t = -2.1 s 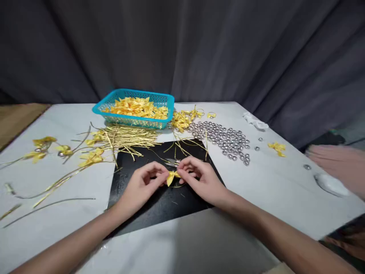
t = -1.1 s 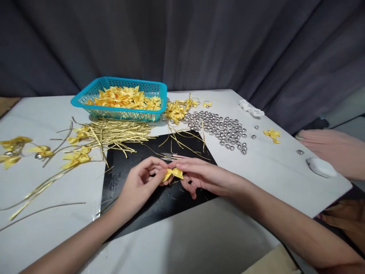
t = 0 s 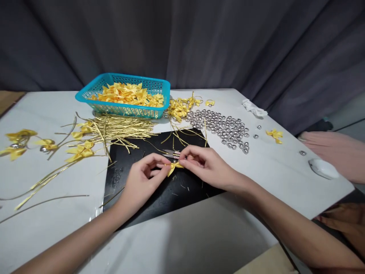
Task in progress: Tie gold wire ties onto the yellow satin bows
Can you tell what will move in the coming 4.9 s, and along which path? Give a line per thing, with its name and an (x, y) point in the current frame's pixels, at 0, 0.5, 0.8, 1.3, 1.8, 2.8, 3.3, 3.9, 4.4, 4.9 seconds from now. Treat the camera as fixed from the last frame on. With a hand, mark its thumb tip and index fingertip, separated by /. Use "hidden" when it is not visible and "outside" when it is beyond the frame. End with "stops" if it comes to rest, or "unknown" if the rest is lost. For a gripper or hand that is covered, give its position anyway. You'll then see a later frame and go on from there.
yellow satin bow with silver bell: (175, 166) (176, 167) (179, 166) (173, 162) (171, 160) (170, 159) (172, 163) (169, 163) (159, 155) (170, 166)
left hand: (174, 165)/(170, 167) (178, 166)/(173, 168) (176, 167)/(172, 169) (174, 159)/(170, 165) (171, 156)/(168, 162) (169, 158)/(163, 160) (170, 160)/(168, 159) (168, 157)/(169, 158) (159, 152)/(160, 154) (167, 162)/(170, 158)
right hand: (180, 161)/(181, 162) (179, 158)/(181, 165) (169, 175)/(177, 163) (173, 170)/(178, 158) (174, 162)/(180, 163) (200, 148)/(199, 156) (180, 156)/(183, 158) (171, 167)/(179, 166) (166, 173)/(175, 174) (173, 161)/(176, 163)

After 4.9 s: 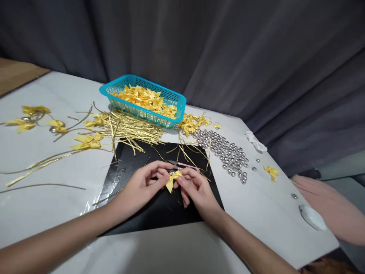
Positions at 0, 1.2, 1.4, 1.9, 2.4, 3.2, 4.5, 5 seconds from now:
yellow satin bow with silver bell: (173, 178) (174, 186) (167, 182) (154, 181) (159, 191) (155, 183) (147, 169) (148, 174)
thin gold wire strand: hidden (179, 185) (178, 184) (177, 178) (179, 173) (169, 171) (167, 162) hidden
gold wire twist tie: hidden hidden hidden hidden hidden (144, 124) (167, 155) (166, 163)
left hand: (173, 174)/(175, 170) (175, 183)/(175, 185) (168, 175)/(171, 182) (160, 170)/(158, 180) (161, 184)/(162, 185) (160, 185)/(168, 174) (145, 165)/(131, 171) (147, 174)/(133, 176)
right hand: (178, 175)/(178, 176) (179, 181)/(185, 195) (181, 180)/(189, 194) (192, 178)/(195, 186) (178, 148)/(177, 151) (150, 124)/(148, 126) (174, 166)/(174, 171) (156, 175)/(155, 173)

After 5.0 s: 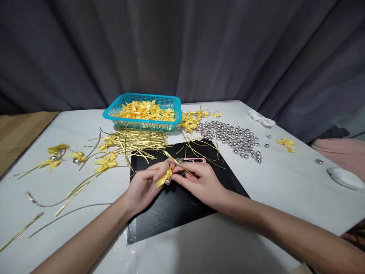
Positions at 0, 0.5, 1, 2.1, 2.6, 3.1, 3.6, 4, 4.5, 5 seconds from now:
yellow satin bow with silver bell: (165, 177) (166, 179) (171, 181) (180, 162) (184, 180) (184, 178) (176, 172) (184, 172) (181, 172) (174, 169)
gold wire twist tie: (178, 164) (174, 164) (170, 165) (184, 157) (182, 160) (191, 159) (190, 159) (196, 153) (189, 161) (188, 158)
left hand: (164, 177)/(153, 181) (165, 177)/(156, 183) (169, 179)/(159, 183) (179, 169)/(178, 161) (186, 177)/(184, 181) (184, 176)/(182, 175) (189, 183)/(179, 171) (183, 172)/(182, 174) (177, 168)/(179, 170) (185, 175)/(178, 164)
right hand: (172, 177)/(171, 175) (174, 177)/(171, 175) (186, 172)/(175, 174) (184, 165)/(186, 168) (183, 171)/(187, 173) (178, 170)/(182, 171) (178, 166)/(182, 171) (186, 164)/(192, 165) (181, 168)/(188, 172) (175, 170)/(180, 170)

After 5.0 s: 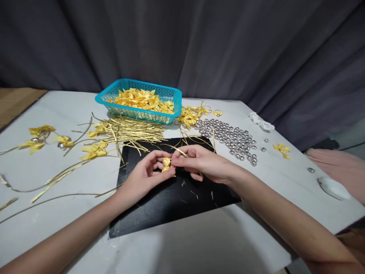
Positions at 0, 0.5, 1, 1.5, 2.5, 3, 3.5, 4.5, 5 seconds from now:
yellow satin bow with silver bell: (167, 164) (175, 166) (176, 170) (173, 171) (169, 173) stops
thin gold wire strand: hidden (185, 170) (186, 159) (192, 149) hidden hidden hidden hidden hidden
gold wire twist tie: (182, 153) (188, 150) (200, 139) (202, 138) (168, 163) (178, 159) (179, 153) (172, 167) (173, 172)
left hand: (177, 171)/(172, 159) (174, 169)/(172, 165) (173, 170)/(169, 167) (169, 172)/(167, 170) (164, 148)/(174, 155) (150, 137)/(148, 133) (140, 143)/(136, 129) (152, 144)/(152, 146) (166, 169)/(156, 185)
right hand: (167, 164)/(173, 165) (185, 162)/(188, 166) (193, 153)/(197, 155) (194, 147)/(198, 149) (169, 169)/(169, 182) (209, 184)/(204, 177) (222, 171)/(215, 172) (192, 161)/(187, 158) (178, 174)/(178, 168)

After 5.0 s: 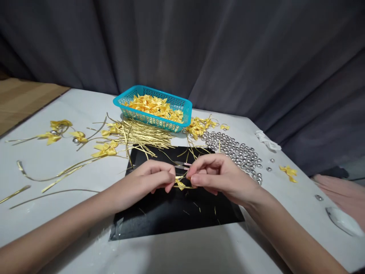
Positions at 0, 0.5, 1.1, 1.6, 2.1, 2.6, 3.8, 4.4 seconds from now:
gold wire twist tie: (182, 181) (180, 194) (183, 202) (179, 191) (180, 192) (193, 180) (176, 200) (176, 200)
left hand: (175, 177)/(165, 192) (177, 191)/(171, 209) (183, 195)/(174, 213) (175, 187)/(170, 204) (176, 185)/(172, 202) (176, 173)/(179, 170) (175, 187)/(175, 191) (176, 186)/(175, 191)
right hand: (188, 184)/(187, 179) (182, 200)/(180, 187) (181, 205)/(180, 196) (181, 189)/(179, 185) (177, 192)/(177, 189) (197, 188)/(204, 186) (182, 203)/(185, 201) (182, 184)/(183, 188)

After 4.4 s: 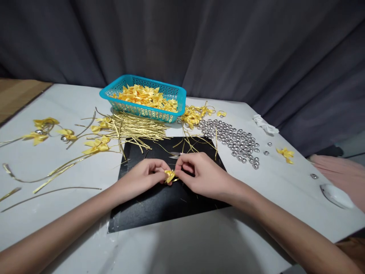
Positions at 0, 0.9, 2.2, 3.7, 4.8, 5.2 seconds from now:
yellow satin bow with silver bell: (170, 176) (173, 179) (172, 170) (172, 166) (173, 167) (173, 183)
left hand: (172, 175)/(171, 181) (177, 177)/(174, 182) (175, 171)/(171, 176) (175, 167)/(172, 171) (176, 167)/(174, 170) (178, 180)/(174, 185)
right hand: (178, 173)/(179, 177) (181, 176)/(182, 181) (180, 170)/(178, 173) (177, 170)/(178, 173) (171, 171)/(175, 171) (179, 181)/(180, 184)

